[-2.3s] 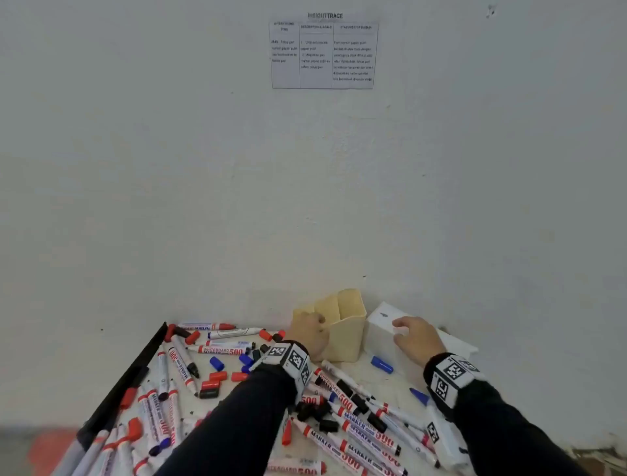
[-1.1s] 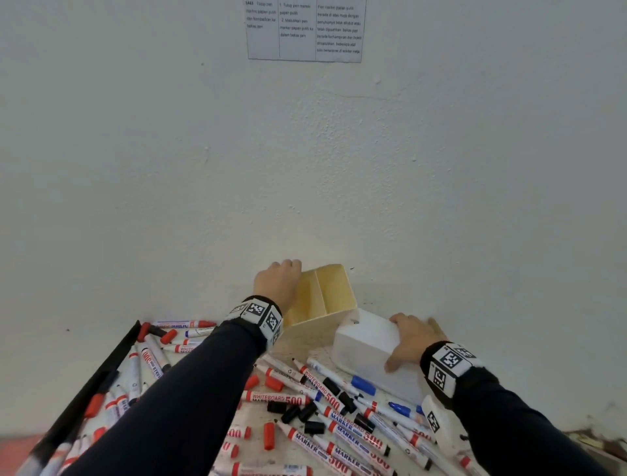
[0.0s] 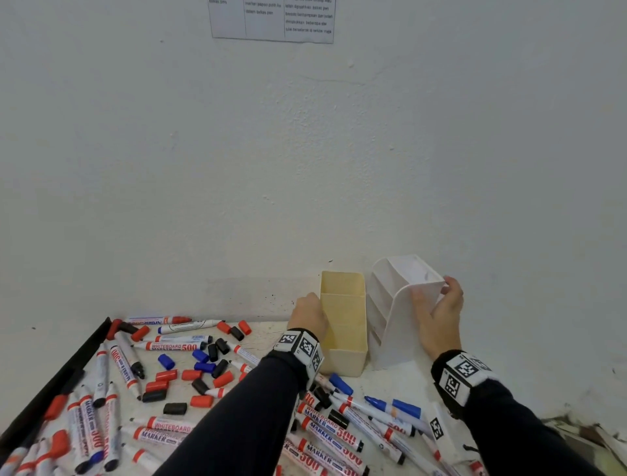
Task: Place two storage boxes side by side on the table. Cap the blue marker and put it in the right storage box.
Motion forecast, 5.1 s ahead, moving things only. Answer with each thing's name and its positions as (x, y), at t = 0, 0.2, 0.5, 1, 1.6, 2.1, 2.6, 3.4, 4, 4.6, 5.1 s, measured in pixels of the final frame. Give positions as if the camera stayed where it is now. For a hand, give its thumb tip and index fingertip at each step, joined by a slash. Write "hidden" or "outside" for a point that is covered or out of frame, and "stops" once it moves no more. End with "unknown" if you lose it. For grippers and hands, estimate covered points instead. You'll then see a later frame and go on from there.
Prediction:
white storage box: (400, 309) (399, 305) (397, 296) stops
blue marker: (397, 412) (397, 412) (397, 412) (397, 412) (397, 412) (397, 412) (392, 412) (375, 371) (348, 396) (387, 327) (400, 294)
blue marker cap: (340, 384) (340, 384) (340, 384) (340, 384) (340, 384) (340, 384) (350, 398) (321, 364) (325, 398) (372, 318) (398, 279)
left hand: (316, 308)/(316, 307) (318, 310)/(314, 307) (321, 316)/(318, 299) (312, 316)/(319, 310) (320, 317)/(317, 301) (350, 371)/(348, 368) (337, 387)/(338, 375) (317, 348)/(313, 338) (309, 369)/(307, 343) (350, 378)/(348, 378) (361, 431)/(369, 422)
right hand: (417, 288)/(446, 275) (401, 294)/(439, 273) (383, 300)/(424, 264) (394, 277)/(429, 261) (373, 294)/(433, 262) (389, 386)/(388, 385) (380, 398)/(384, 397) (364, 355)/(360, 355) (333, 370)/(337, 389) (381, 315)/(373, 318) (401, 281)/(407, 308)

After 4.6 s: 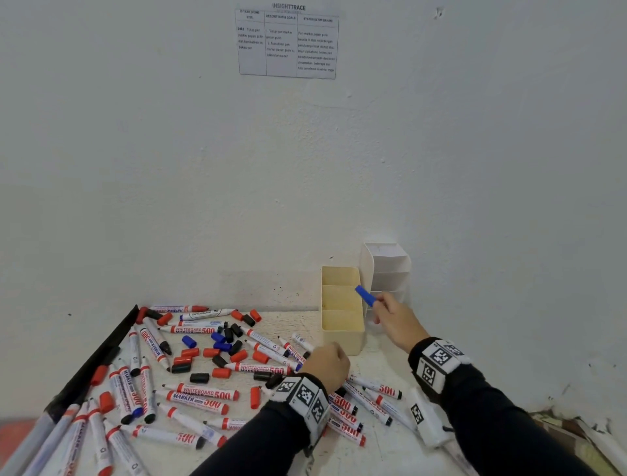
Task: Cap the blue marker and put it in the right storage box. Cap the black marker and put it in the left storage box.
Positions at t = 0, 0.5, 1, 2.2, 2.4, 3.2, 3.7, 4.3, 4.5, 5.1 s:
blue marker: (377, 304) (387, 280) (398, 255) (377, 270) (377, 270) (377, 270) (377, 270) hidden hidden hidden
blue marker cap: (364, 294) (385, 267) (406, 238) (386, 266) stops
black marker: (370, 407) (370, 407) (368, 400) (322, 307) (286, 315) (260, 335) (269, 341) (294, 371) (296, 382) (315, 371)
black marker cap: hidden hidden hidden (332, 375) (332, 375) (315, 341) (313, 338) (317, 360) (316, 369) (331, 352)
left hand: (347, 351)/(345, 353) (356, 394)/(363, 389) (354, 404)/(353, 398) (325, 319)/(322, 314) (284, 325)/(285, 315) (270, 340)/(242, 327) (264, 331)/(270, 338) (285, 375)/(291, 371) (303, 382)/(303, 370) (321, 369)/(325, 385)
right hand: (373, 298)/(366, 301) (389, 270)/(393, 290) (396, 238)/(397, 233) (361, 298)/(360, 298) (333, 363)/(330, 360) (316, 344)/(312, 334) (314, 340)/(311, 332) (317, 332)/(322, 362) (323, 338)/(322, 373) (325, 330)/(330, 354)

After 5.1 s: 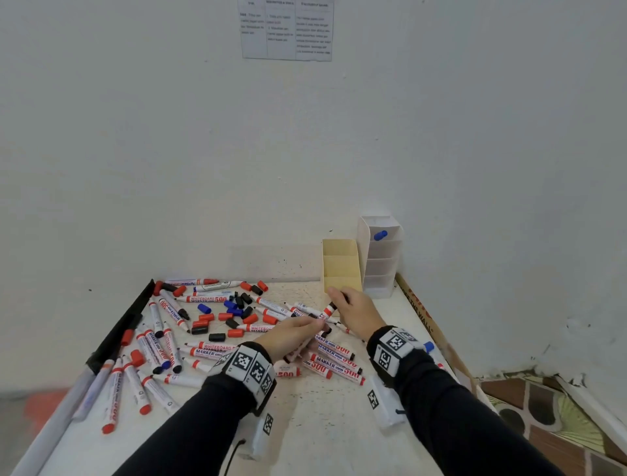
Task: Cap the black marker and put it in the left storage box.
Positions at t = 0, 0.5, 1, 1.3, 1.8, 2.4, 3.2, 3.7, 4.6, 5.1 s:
black marker: (321, 319) (347, 254) (338, 243) (336, 248) (347, 254) (347, 254) (347, 254) hidden hidden hidden
black marker cap: (334, 304) (369, 240) (349, 235) (344, 242) (354, 249) stops
red marker: (286, 371) (286, 371) (264, 322) (252, 312) (248, 294) (239, 312) (233, 325) (266, 328) (295, 323) (310, 304)
red marker cap: (268, 350) (268, 350) (268, 350) (268, 350) (268, 350) (268, 350) (266, 335) (292, 309) (306, 312) (322, 270)
left hand: (326, 318)/(330, 332) (260, 366)/(267, 358) (244, 332)/(254, 312) (249, 310)/(252, 301) (252, 304)/(241, 280) (241, 319)/(235, 308) (228, 333)/(230, 321) (256, 334)/(263, 320) (299, 322)/(301, 338) (296, 314)/(295, 320)
right hand: (328, 287)/(334, 306) (364, 241)/(362, 234) (348, 235)/(343, 227) (342, 242)/(338, 238) (316, 292)/(323, 288) (296, 340)/(297, 340) (261, 342)/(261, 334) (285, 317)/(288, 301) (303, 290)/(307, 316) (313, 269)/(313, 273)

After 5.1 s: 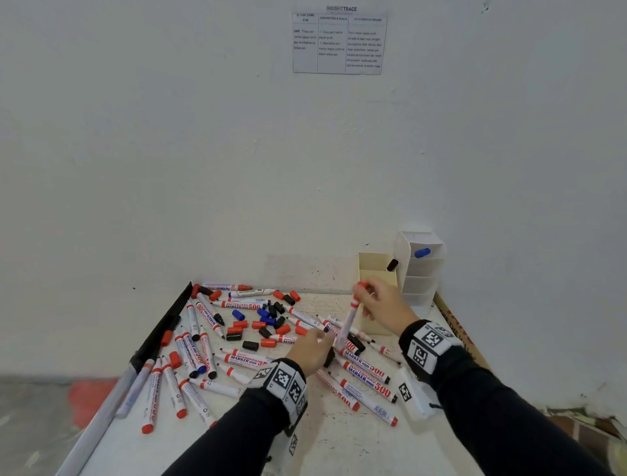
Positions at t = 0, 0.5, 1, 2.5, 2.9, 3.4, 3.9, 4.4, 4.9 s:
red marker: (348, 322) (381, 284) (388, 290) stops
red marker cap: (362, 288) (391, 274) (393, 283) stops
red marker: (338, 391) (338, 403) (316, 377) (259, 337) (268, 338) (308, 343) (326, 354) (346, 343) (399, 282)
red marker cap: (302, 331) (302, 331) (302, 331) (302, 331) (312, 317) (333, 320) (343, 340) (355, 330) (407, 267)
left hand: (333, 330)/(330, 336) (329, 371)/(330, 368) (318, 357)/(319, 346) (256, 345)/(255, 332) (263, 346)/(265, 332) (294, 352)/(305, 333) (333, 357)/(332, 347) (350, 337)/(356, 357) (360, 391)/(365, 387)
right hand: (353, 285)/(352, 290) (387, 273)/(384, 269) (389, 293)/(393, 273) (296, 330)/(298, 328) (302, 314)/(304, 312) (329, 324)/(328, 313) (338, 322)/(342, 343) (353, 312)/(356, 335) (403, 268)/(399, 262)

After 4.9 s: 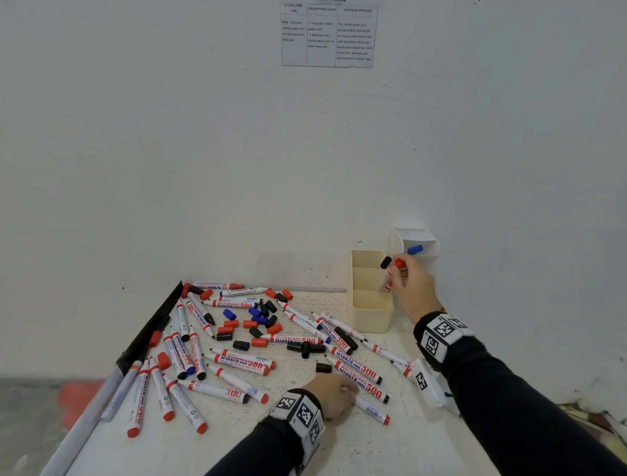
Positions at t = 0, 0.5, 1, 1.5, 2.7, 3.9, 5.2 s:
red marker: (391, 280) (378, 287) stops
red marker cap: (400, 264) (383, 281) (389, 280) stops
red marker: (368, 408) (317, 377) (284, 346) (243, 339) (247, 345) (324, 340) (377, 284)
red marker cap: (274, 329) (274, 329) (274, 329) (274, 329) (269, 327) hidden (385, 274)
left hand: (351, 390)/(357, 386) (324, 369)/(319, 360) (290, 357)/(284, 331) (255, 347)/(248, 336) (247, 354)/(249, 338) (323, 336)/(329, 354) (360, 371)/(365, 367)
right hand: (395, 266)/(391, 259) (385, 290)/(383, 275) (325, 358)/(326, 352) (299, 339)/(289, 331) (272, 321)/(258, 320) (329, 307)/(336, 334) (382, 274)/(380, 272)

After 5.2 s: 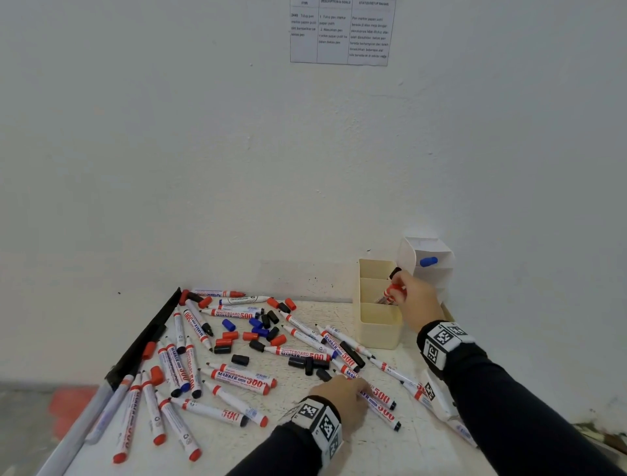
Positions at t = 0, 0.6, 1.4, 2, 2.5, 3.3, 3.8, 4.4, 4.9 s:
black marker: (379, 410) (332, 403) (287, 382) (295, 389) (295, 392) (299, 394) (373, 306) (385, 271) (382, 276)
black marker cap: (323, 375) (319, 373) (312, 371) (324, 370) (318, 377) (312, 378) (404, 285) (394, 263) (386, 271)
black marker: (370, 389) (370, 389) (370, 389) (370, 389) (370, 389) (370, 389) (370, 389) (355, 400) (319, 364)
left hand: (368, 394)/(373, 389) (337, 373)/(334, 372) (275, 389)/(285, 371) (280, 392)/(292, 374) (280, 392)/(295, 375) (301, 392)/(309, 405) (348, 390)/(348, 376) (368, 402)/(362, 399) (321, 387)/(329, 376)
right hand: (393, 287)/(391, 285) (356, 319)/(356, 325) (321, 370)/(306, 367) (321, 373)/(319, 366) (323, 380)/(313, 373) (308, 357)/(316, 386) (398, 282)/(393, 281) (395, 262)/(391, 261) (360, 284)/(358, 286)

